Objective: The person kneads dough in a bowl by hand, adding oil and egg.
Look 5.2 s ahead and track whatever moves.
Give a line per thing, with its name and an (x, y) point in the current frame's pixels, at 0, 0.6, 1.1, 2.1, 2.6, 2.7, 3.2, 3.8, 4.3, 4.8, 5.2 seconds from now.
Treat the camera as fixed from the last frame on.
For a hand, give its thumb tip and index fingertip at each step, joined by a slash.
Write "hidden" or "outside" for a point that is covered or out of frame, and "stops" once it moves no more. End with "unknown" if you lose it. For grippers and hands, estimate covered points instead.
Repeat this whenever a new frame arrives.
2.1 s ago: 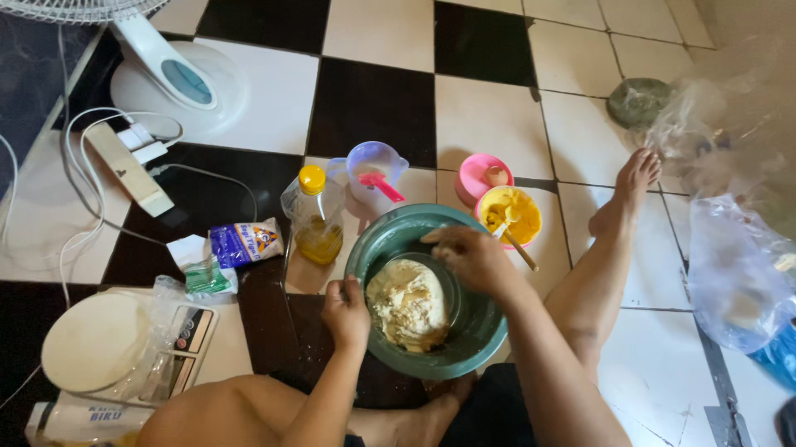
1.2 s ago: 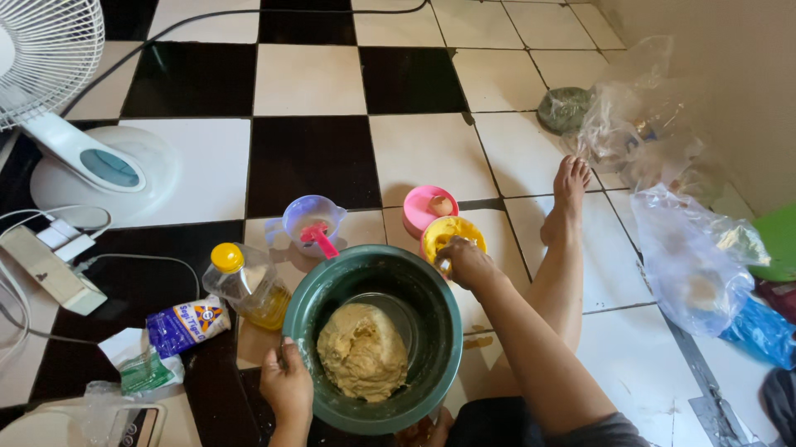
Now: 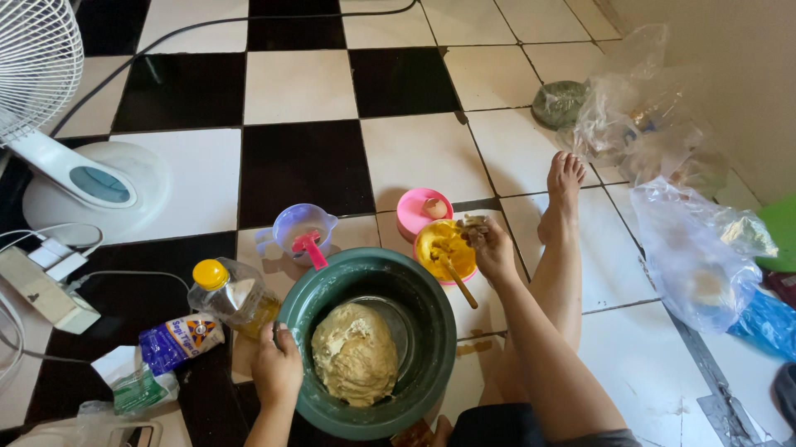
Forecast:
white plastic measuring spoon: hidden (455, 243) (445, 252) (375, 320) (337, 357) (332, 360) (319, 363) (324, 374) (299, 363) (293, 360) (338, 317)
left hand: (280, 328)/(274, 322) (285, 325)/(278, 319) (362, 328)/(361, 323) (361, 356)/(356, 354) (322, 360)/(317, 362) (313, 368)/(308, 366) (297, 375)/(293, 381) (302, 393)/(305, 401) (277, 380)/(273, 380) (269, 376)/(263, 376) (312, 336)/(306, 333)
right hand: (473, 230)/(466, 224) (468, 240)/(465, 238) (473, 241)/(476, 244) (362, 350)/(358, 343) (362, 346)/(361, 339) (365, 347)/(361, 341) (375, 311)/(377, 303) (359, 335)/(373, 313) (369, 361)/(387, 303) (366, 339)/(375, 309) (388, 319)/(386, 313)

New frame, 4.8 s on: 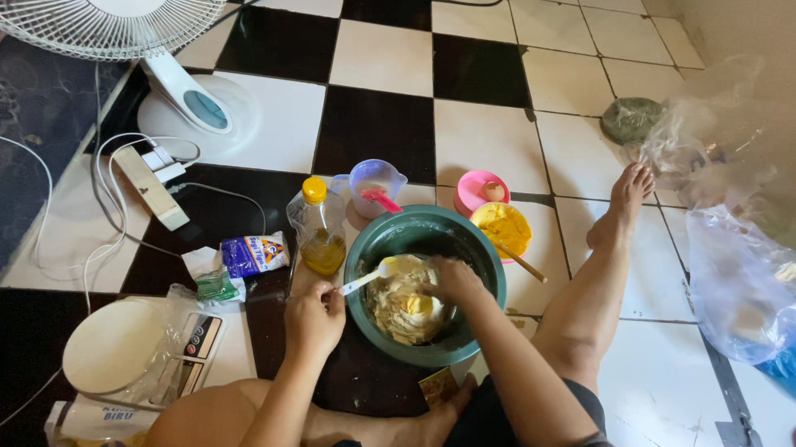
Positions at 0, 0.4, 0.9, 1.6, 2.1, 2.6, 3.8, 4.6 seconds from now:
white plastic measuring spoon: (367, 278) (413, 250) (482, 219) (481, 216) (488, 218) (497, 223) (386, 291) (394, 292)
left hand: (339, 292)/(332, 291) (384, 264)/(379, 261) (469, 221)/(464, 220) (463, 213)/(462, 216) (477, 218)/(475, 216) (489, 228)/(486, 229) (356, 305)/(356, 311) (370, 317)/(371, 324)
right hand: (420, 286)/(430, 264) (438, 276)/(436, 272) (449, 274)/(452, 277) (454, 284)/(461, 294) (440, 293)/(446, 299) (441, 296)/(446, 302) (408, 278)/(424, 255) (419, 261)/(432, 257)

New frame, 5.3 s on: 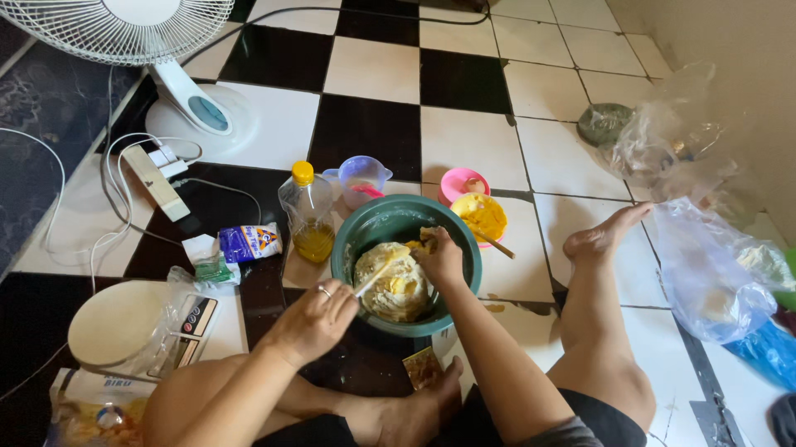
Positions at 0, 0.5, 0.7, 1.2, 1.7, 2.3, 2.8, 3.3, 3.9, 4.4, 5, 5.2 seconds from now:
green plastic bowl: (407, 264) (407, 264) (407, 264) (407, 264) (408, 270) (415, 273) (430, 320) (421, 298) (416, 290) stops
lump of dough: (392, 282) (394, 295) (392, 293) (396, 274) (386, 282) (392, 288) (394, 308) (391, 304) (391, 304) (390, 303) (396, 318) (391, 306)
white plastic measuring spoon: (376, 276) (446, 221) (471, 218) (463, 213) stops
left hand: (359, 305)/(353, 309) (420, 236)/(416, 236) (448, 221)/(445, 222) (396, 222)/(401, 210) (346, 243)/(340, 239) (356, 242)/(349, 235) (382, 271)/(378, 260) (362, 264)/(357, 245) (355, 264)/(350, 243) (352, 267)/(346, 246) (357, 254)/(356, 237) (358, 250)/(355, 234)
right hand: (412, 252)/(429, 234) (391, 285)/(409, 257) (392, 282)/(403, 265) (421, 258)/(415, 256) (395, 259)/(403, 259) (402, 265)/(405, 248) (414, 283)/(422, 270) (374, 275)/(377, 276) (375, 315)/(373, 311) (388, 301)/(382, 281) (369, 273)/(374, 270) (370, 293)/(363, 287)

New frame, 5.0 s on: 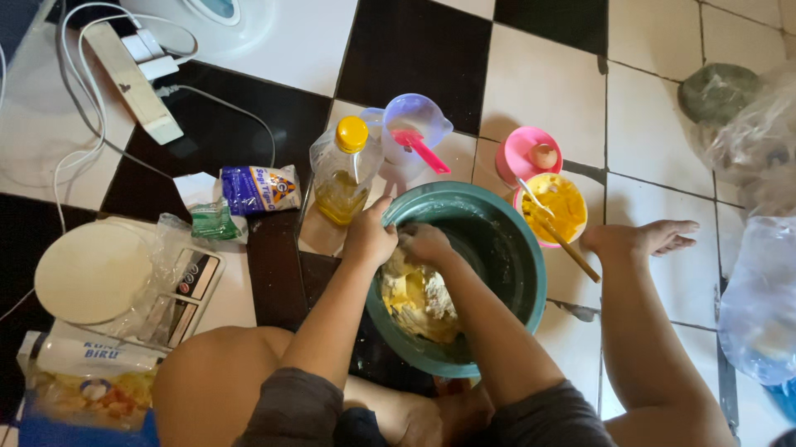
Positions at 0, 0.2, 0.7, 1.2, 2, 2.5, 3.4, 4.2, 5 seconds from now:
green plastic bowl: (455, 278) (455, 275) (454, 280) (455, 277) (453, 277) (455, 273) (442, 279) stops
left hand: (390, 224)/(390, 200) (392, 221)/(390, 197) (391, 228)/(390, 201) (389, 229)/(388, 202) (387, 228)/(378, 210) (397, 213)/(394, 192) (379, 218)/(370, 195) (387, 205)/(379, 194) (378, 215)/(372, 204)
right hand: (395, 238)/(399, 232) (398, 273)/(389, 259) (398, 299)/(401, 298) (416, 268)/(416, 249) (396, 287)/(393, 272) (400, 290)/(399, 287) (452, 239)/(438, 242) (446, 326)/(425, 315) (405, 276)/(398, 247)

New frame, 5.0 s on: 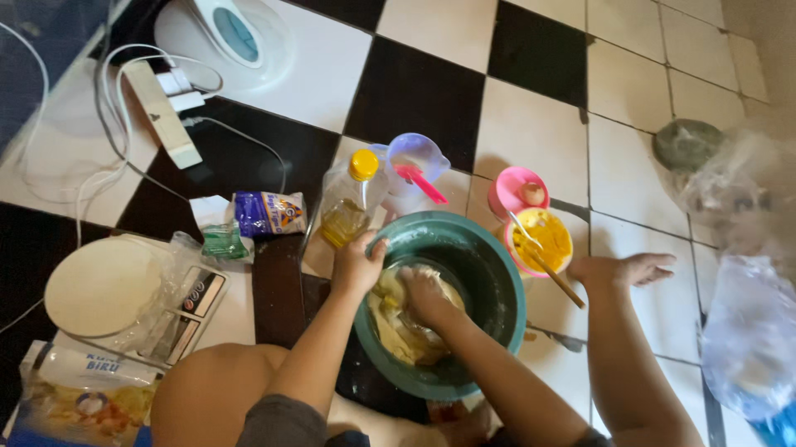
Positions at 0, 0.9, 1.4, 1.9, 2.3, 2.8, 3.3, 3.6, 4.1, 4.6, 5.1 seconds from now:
lump of dough: (414, 315) (423, 319) (424, 324) (426, 319) (423, 319) (421, 316) (428, 324) (422, 300) (428, 322) (424, 309) (430, 337)
left hand: (383, 242)/(377, 232) (392, 234)/(387, 236) (404, 240)/(399, 246) (401, 241)/(395, 244) (369, 277)/(370, 274) (392, 239)/(383, 238) (405, 238)/(394, 239) (388, 251)/(382, 250) (396, 243)/(383, 241) (375, 262)/(368, 255) (404, 233)/(398, 225)
right hand: (405, 302)/(399, 275) (386, 315)/(385, 313) (405, 330)/(397, 313) (410, 330)/(405, 309) (454, 268)/(445, 260) (389, 308)/(382, 292) (420, 342)/(408, 330) (410, 260)/(403, 253) (443, 345)/(430, 332) (392, 268)/(386, 259) (454, 373)/(436, 359)

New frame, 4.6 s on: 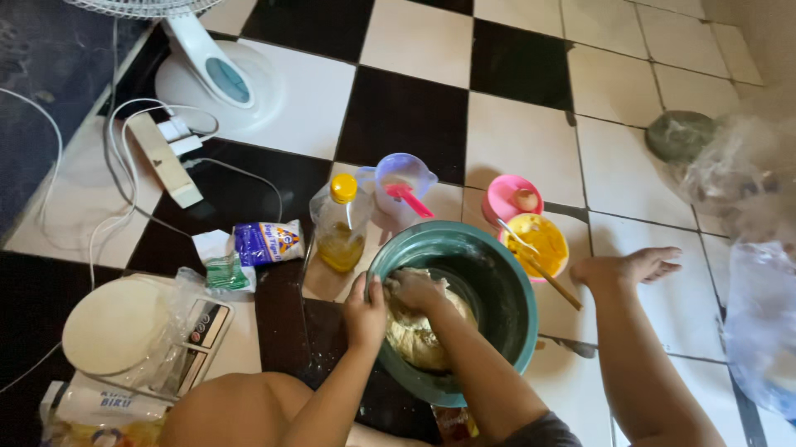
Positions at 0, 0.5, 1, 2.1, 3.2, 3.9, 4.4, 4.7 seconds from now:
green plastic bowl: (451, 313) (449, 320) (446, 321) (442, 318) (435, 349) (436, 328) (432, 329) (430, 319)
lump of dough: (427, 323) (434, 350) (421, 322) (413, 327) (408, 345) (405, 337) (402, 336) (400, 322)
left hand: (373, 280)/(367, 274) (399, 249)/(394, 242) (378, 268)/(373, 259) (369, 285)/(358, 276) (397, 273)/(391, 260) (374, 261)/(361, 259) (393, 245)/(386, 252) (371, 260)/(362, 261)
right hand: (390, 285)/(386, 276) (460, 384)/(441, 371) (400, 289)/(402, 280) (393, 320)/(383, 292) (424, 364)/(415, 337) (382, 311)/(378, 301) (403, 348)/(390, 338) (395, 303)/(391, 297)

